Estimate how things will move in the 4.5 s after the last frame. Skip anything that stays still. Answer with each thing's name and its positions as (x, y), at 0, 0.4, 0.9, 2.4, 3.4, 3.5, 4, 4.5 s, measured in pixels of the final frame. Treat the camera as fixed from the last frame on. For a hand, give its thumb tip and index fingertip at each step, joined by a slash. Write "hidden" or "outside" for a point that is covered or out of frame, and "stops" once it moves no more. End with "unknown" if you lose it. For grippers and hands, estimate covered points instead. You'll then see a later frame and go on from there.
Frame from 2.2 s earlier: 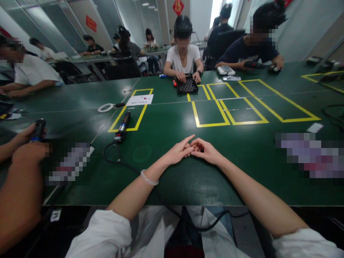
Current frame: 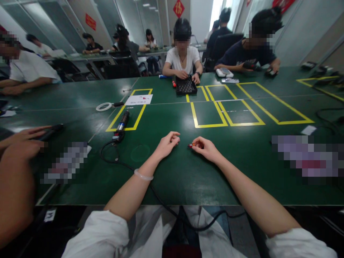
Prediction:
black and blue corded electric screwdriver: (123, 123) (123, 123) (123, 126) (189, 134) (190, 133) (190, 133) (183, 129) (145, 124)
small red and silver part: (190, 145) (190, 147) (190, 147) (190, 146) (190, 145) (190, 146) (179, 143) (141, 135)
left hand: (179, 139)/(180, 136) (132, 133)/(123, 125) (128, 139)/(122, 133) (190, 151)/(187, 136) (192, 148)/(188, 135) (192, 148)/(188, 135) (182, 144)/(178, 131) (145, 136)/(140, 127)

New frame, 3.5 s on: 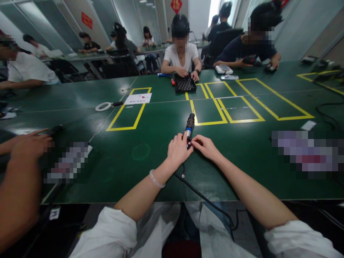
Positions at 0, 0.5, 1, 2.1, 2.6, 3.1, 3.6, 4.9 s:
black and blue corded electric screwdriver: (189, 130) (182, 127) (144, 123) (119, 119) stops
small red and silver part: (190, 143) (179, 141) (141, 134) hidden hidden (189, 146) stops
left hand: (192, 145)/(187, 133) (182, 142)/(178, 129) (145, 135)/(139, 126) (119, 129)/(113, 129) (174, 133)/(176, 133) (189, 147)/(191, 138) (189, 147)/(187, 146) (189, 146)/(188, 146)
right hand: (192, 142)/(192, 144) (193, 142)/(192, 143) (193, 143)/(192, 145) (192, 144)/(191, 146) (192, 145)/(190, 144) (188, 150)/(188, 149) stops

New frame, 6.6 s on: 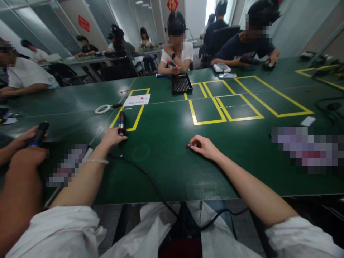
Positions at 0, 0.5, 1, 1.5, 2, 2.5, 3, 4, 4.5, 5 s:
black and blue corded electric screwdriver: (122, 123) (156, 127) (186, 131) (187, 132) (188, 131) (188, 130) (165, 130) (117, 123) stops
small red and silver part: (189, 145) (189, 145) (190, 142) (189, 145) (189, 143) (187, 144) (163, 143) hidden hidden hidden
left hand: (127, 137)/(120, 132) (161, 142)/(155, 133) (189, 151)/(185, 137) (190, 152)/(186, 138) (192, 146)/(186, 137) (189, 146)/(184, 135) (166, 144)/(161, 134) (119, 134)/(112, 132) (120, 135)/(113, 133) (140, 123)/(140, 123)
right hand: (191, 147)/(190, 145) (191, 147)/(190, 144) (193, 145)/(192, 141) (191, 145)/(190, 145) (196, 142)/(194, 143) stops

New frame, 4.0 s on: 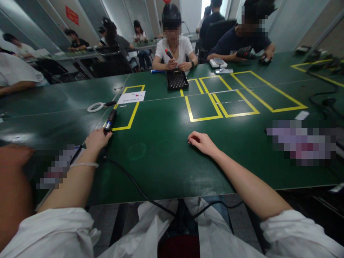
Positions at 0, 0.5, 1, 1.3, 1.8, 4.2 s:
black and blue corded electric screwdriver: (110, 122) (110, 121) (109, 123) (109, 123) (109, 123) (130, 124)
left hand: (113, 133)/(105, 131) (114, 134)/(107, 132) (134, 121)/(135, 121) (181, 136)/(182, 128) (186, 141)/(186, 138) (138, 138)/(131, 132)

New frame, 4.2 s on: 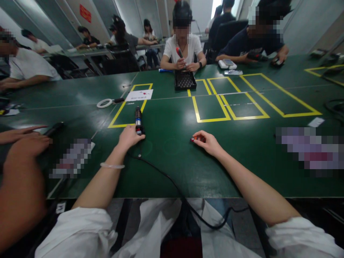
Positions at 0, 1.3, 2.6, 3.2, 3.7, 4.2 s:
black and blue corded electric screwdriver: (138, 121) (189, 126) (127, 117) (121, 116) stops
left hand: (145, 136)/(138, 129) (194, 146)/(188, 134) (131, 126)/(123, 124) (122, 126)/(117, 125) (179, 127)/(181, 123) (192, 139)/(193, 138)

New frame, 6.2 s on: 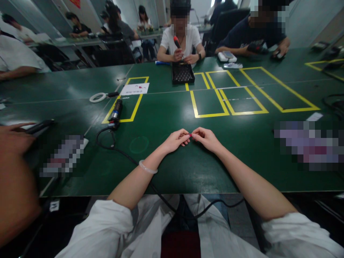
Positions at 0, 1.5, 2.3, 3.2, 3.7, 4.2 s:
black and blue corded electric screwdriver: (116, 113) (116, 113) (130, 115) (191, 122) (193, 122) (194, 121)
left hand: (190, 136)/(189, 138) (137, 121)/(130, 112) (140, 129)/(133, 122) (191, 142)/(186, 125) (191, 141)/(187, 124) (192, 136)/(186, 123)

